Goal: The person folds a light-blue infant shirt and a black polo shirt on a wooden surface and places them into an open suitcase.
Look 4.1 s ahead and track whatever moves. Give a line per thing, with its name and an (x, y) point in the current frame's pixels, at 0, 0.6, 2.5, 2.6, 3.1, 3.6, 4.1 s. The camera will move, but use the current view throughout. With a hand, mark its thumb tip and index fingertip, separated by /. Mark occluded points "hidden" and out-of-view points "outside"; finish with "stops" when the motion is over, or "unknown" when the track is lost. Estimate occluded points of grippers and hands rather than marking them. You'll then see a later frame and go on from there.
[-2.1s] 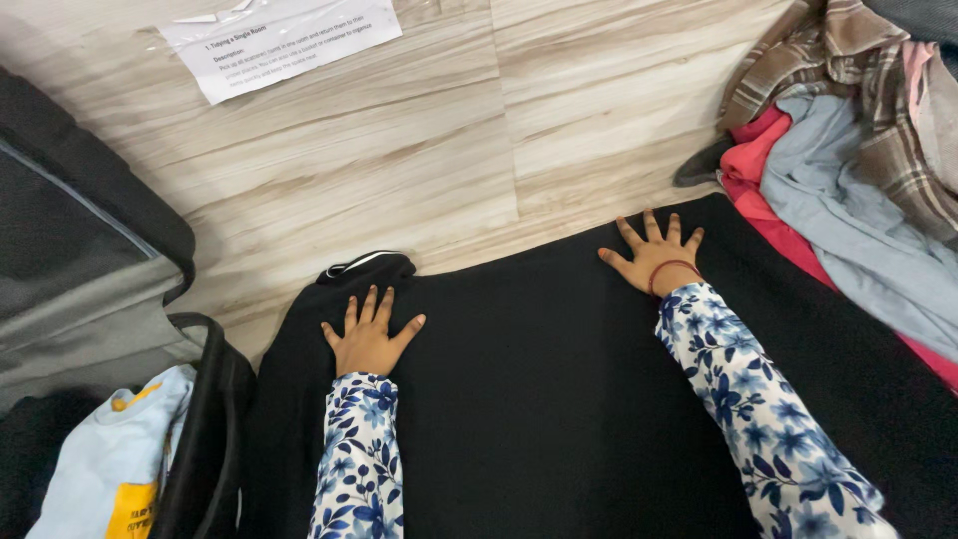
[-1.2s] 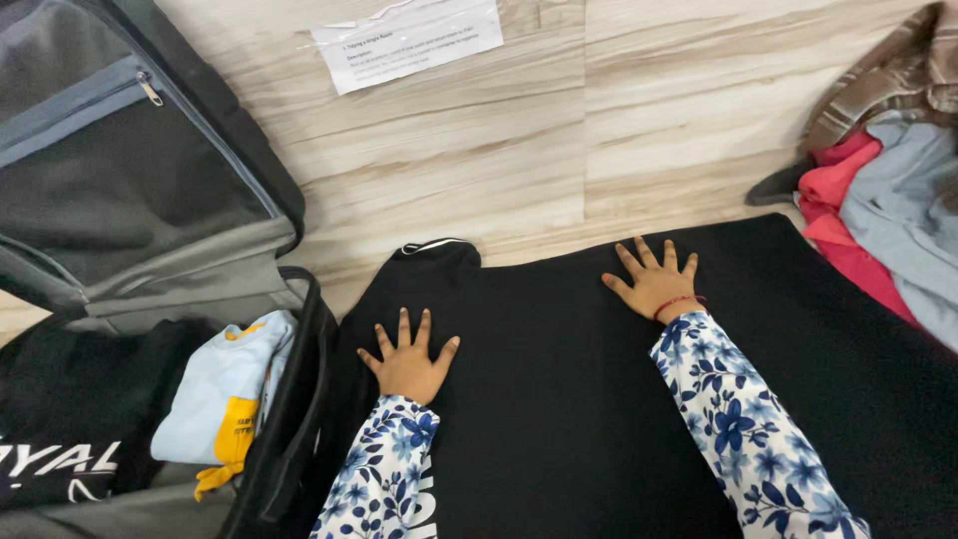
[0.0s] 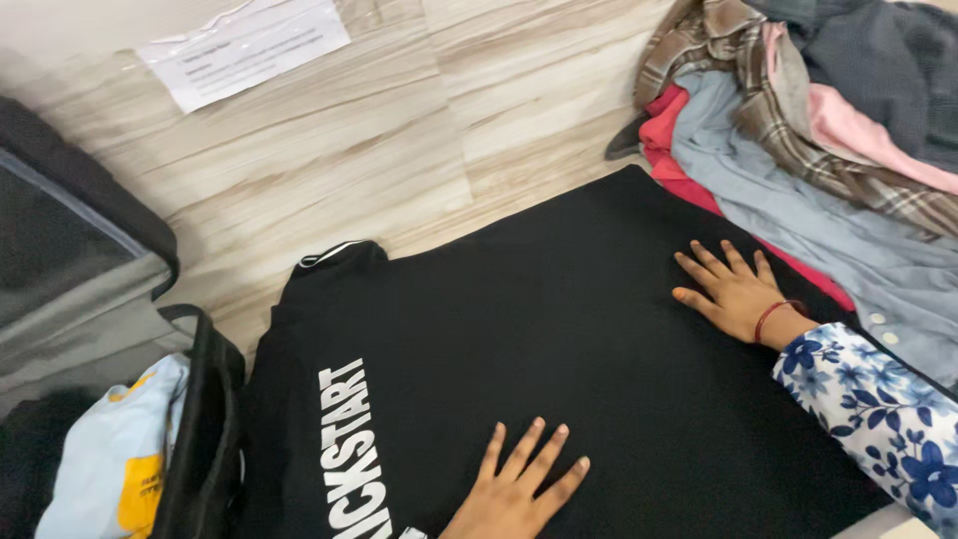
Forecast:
black polo shirt with white trim: (546, 389) (553, 396) (540, 376) (548, 370) (509, 340) (510, 344) (508, 334)
left hand: (573, 523)/(573, 449) outside/(640, 527) (584, 519)/(582, 508) (580, 513)/(578, 503) (500, 363)/(496, 347) (504, 377)/(500, 357) (565, 440)/(574, 399)
right hand: (675, 299)/(675, 255) (909, 514)/(888, 455) outside/(946, 383) (957, 356)/(950, 335) (762, 246)/(764, 221) (763, 251)/(758, 233) (654, 351)/(644, 301)

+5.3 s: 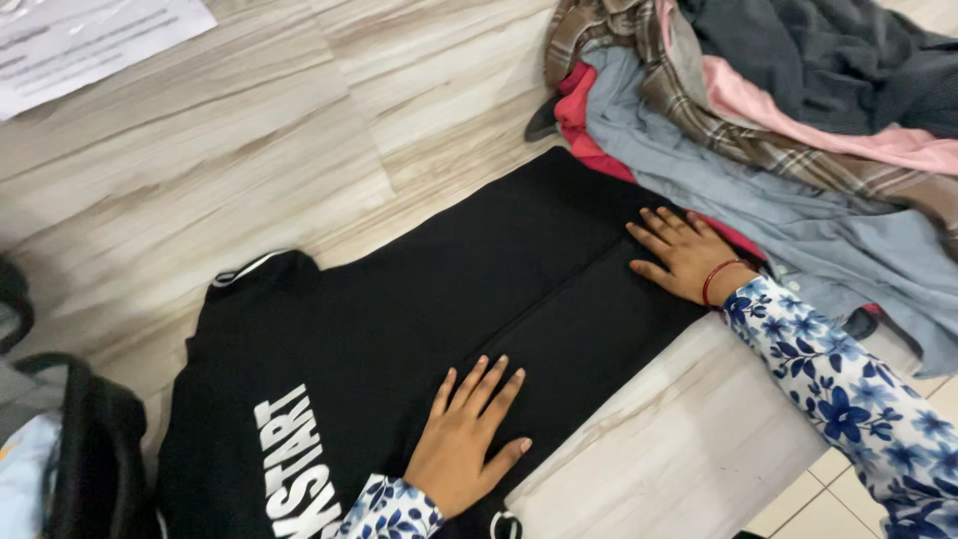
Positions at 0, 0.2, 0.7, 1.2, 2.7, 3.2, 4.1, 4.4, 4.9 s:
black polo shirt with white trim: (442, 352) (442, 352) (440, 369) (423, 388) (411, 404) (411, 404) (407, 423) (405, 427) (431, 380)
left hand: (528, 442)/(517, 374) (510, 478)/(500, 396) outside (162, 396)/(191, 373) (360, 518)/(325, 447) outside/(355, 460) outside/(461, 530) outside/(392, 503) (235, 437)/(203, 428)
right hand: (633, 268)/(627, 225) (574, 297)/(548, 255) (406, 475)/(369, 441) (398, 403)/(383, 383) (561, 300)/(545, 271) (605, 292)/(588, 246) (338, 391)/(312, 376) (346, 393)/(302, 374) (327, 413)/(289, 376)

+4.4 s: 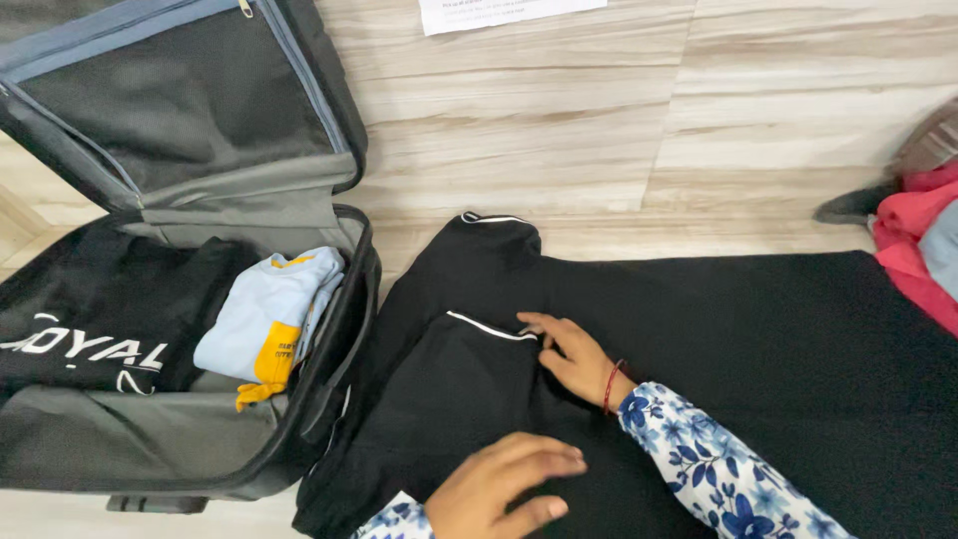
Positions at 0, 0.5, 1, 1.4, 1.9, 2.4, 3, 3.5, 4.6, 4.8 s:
black polo shirt with white trim: (614, 419) (653, 394) (643, 419) (631, 403) (632, 399) (642, 389) (641, 409) (665, 399) (695, 429) (695, 429)
left hand: (558, 507)/(575, 473) (445, 333)/(427, 311) (418, 362)/(431, 339) (383, 478)/(408, 471) (411, 419)/(434, 392) (422, 392)/(426, 386) (506, 528)/(525, 439) (424, 478)/(462, 434) (652, 420)/(633, 366) (678, 331)/(656, 289)
right hand: (548, 354)/(524, 317) (530, 360)/(520, 313) (540, 357)/(534, 327) (557, 494)/(551, 475) (547, 420)/(541, 391) (554, 406)/(562, 392) (631, 455)/(617, 403) (569, 468)/(554, 446) (854, 434)/(846, 376) (783, 329)/(779, 291)

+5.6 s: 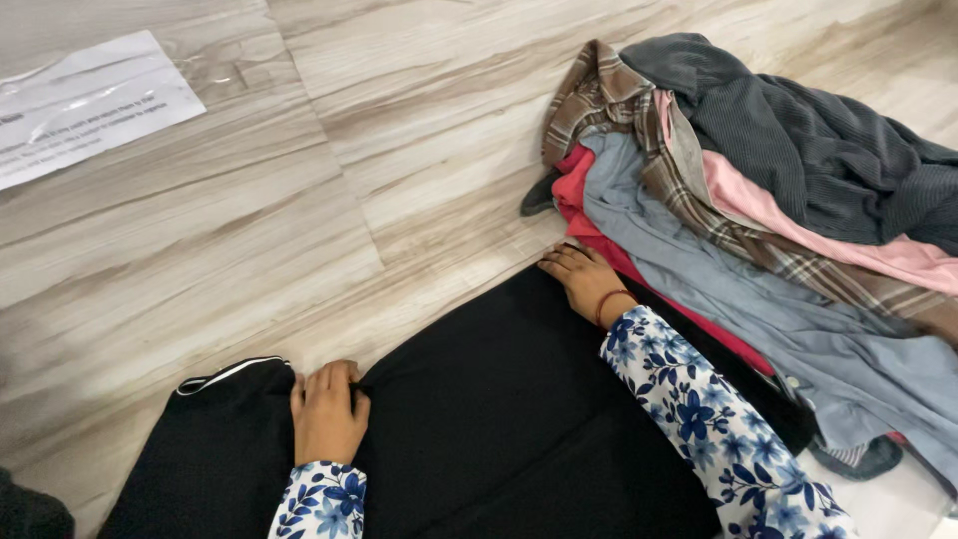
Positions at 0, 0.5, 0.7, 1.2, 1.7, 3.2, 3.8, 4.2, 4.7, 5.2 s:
black polo shirt with white trim: (472, 449) (469, 438) (469, 438) (464, 436) (463, 439) (462, 444) (480, 477) (497, 475) (500, 472) (494, 481)
left hand: (360, 393)/(352, 371) (427, 396)/(411, 353) (414, 389)/(393, 349) (357, 381)/(338, 374) (353, 387)/(344, 374) (362, 396)/(365, 376) (386, 466)/(394, 439) (405, 529)/(413, 512) outside (483, 500)/(492, 445)
right hand: (562, 280)/(540, 262) (461, 394)/(437, 354) (514, 316)/(503, 281) (546, 287)/(537, 256) (568, 279)/(560, 254) (594, 260)/(589, 248) (672, 320)/(658, 309) (698, 340)/(681, 333) (709, 345)/(692, 347) (532, 416)/(500, 381)

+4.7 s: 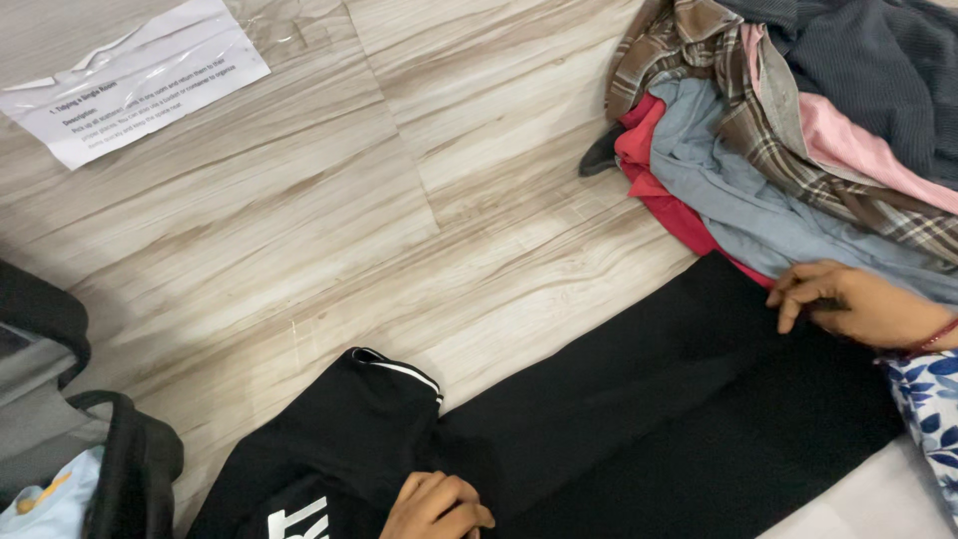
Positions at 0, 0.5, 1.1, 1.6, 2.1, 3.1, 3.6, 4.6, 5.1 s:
black polo shirt with white trim: (561, 449) (557, 459) (557, 459) (557, 459) (567, 473) (554, 494) (491, 520) outside (483, 525)
left hand: (491, 518)/(482, 525) (547, 479)/(556, 423) (559, 493)/(579, 453) (557, 497)/(580, 465) (542, 490)/(542, 480) (537, 493)/(529, 419) outside/(233, 538) outside outside
right hand: (807, 326)/(785, 328) (598, 395)/(564, 357) (695, 324)/(675, 276) (681, 325)/(665, 282) (817, 350)/(812, 329) (640, 323)/(637, 272) (487, 399)/(477, 338) outside outside

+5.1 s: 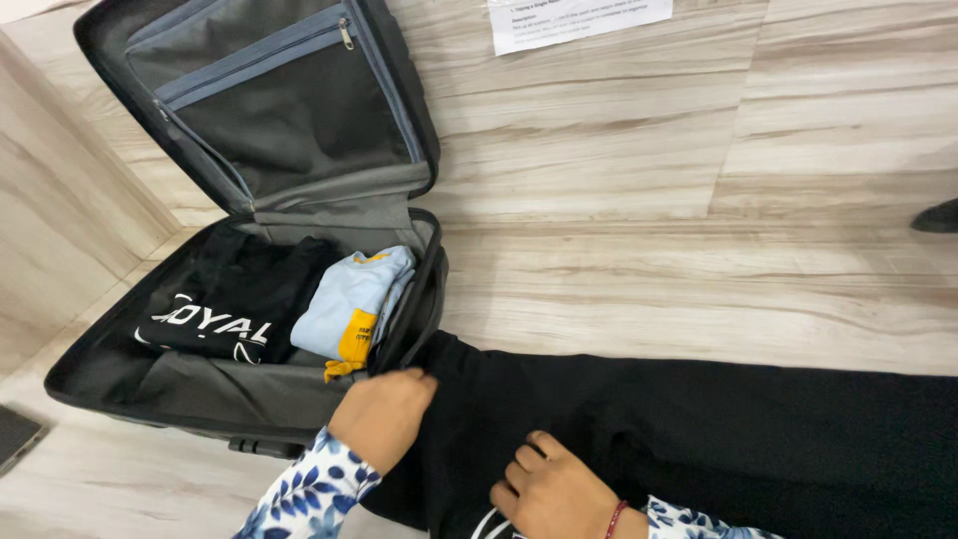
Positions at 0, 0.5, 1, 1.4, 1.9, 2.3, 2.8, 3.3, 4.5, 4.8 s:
black polo shirt with white trim: (674, 449) (709, 458) (762, 456) (751, 454) (740, 455) (739, 444) (737, 447) (745, 456) (751, 445) (754, 446)
left hand: (418, 401)/(425, 396) (622, 454)/(614, 388) (605, 363)/(620, 338) (521, 339)/(537, 318) (490, 336)/(505, 330) (521, 332)/(545, 334) (554, 355)/(567, 359) (562, 341)/(563, 363) (578, 486)/(603, 460) (581, 350)/(570, 311)
right hand: (507, 510)/(509, 494) (769, 429)/(773, 366) (868, 417)/(875, 352) (798, 381)/(793, 337) (803, 387)/(796, 341) (707, 466)/(684, 387) (631, 522)/(617, 500) (664, 395)/(656, 385) (731, 492)/(706, 462) (698, 376)/(693, 365)

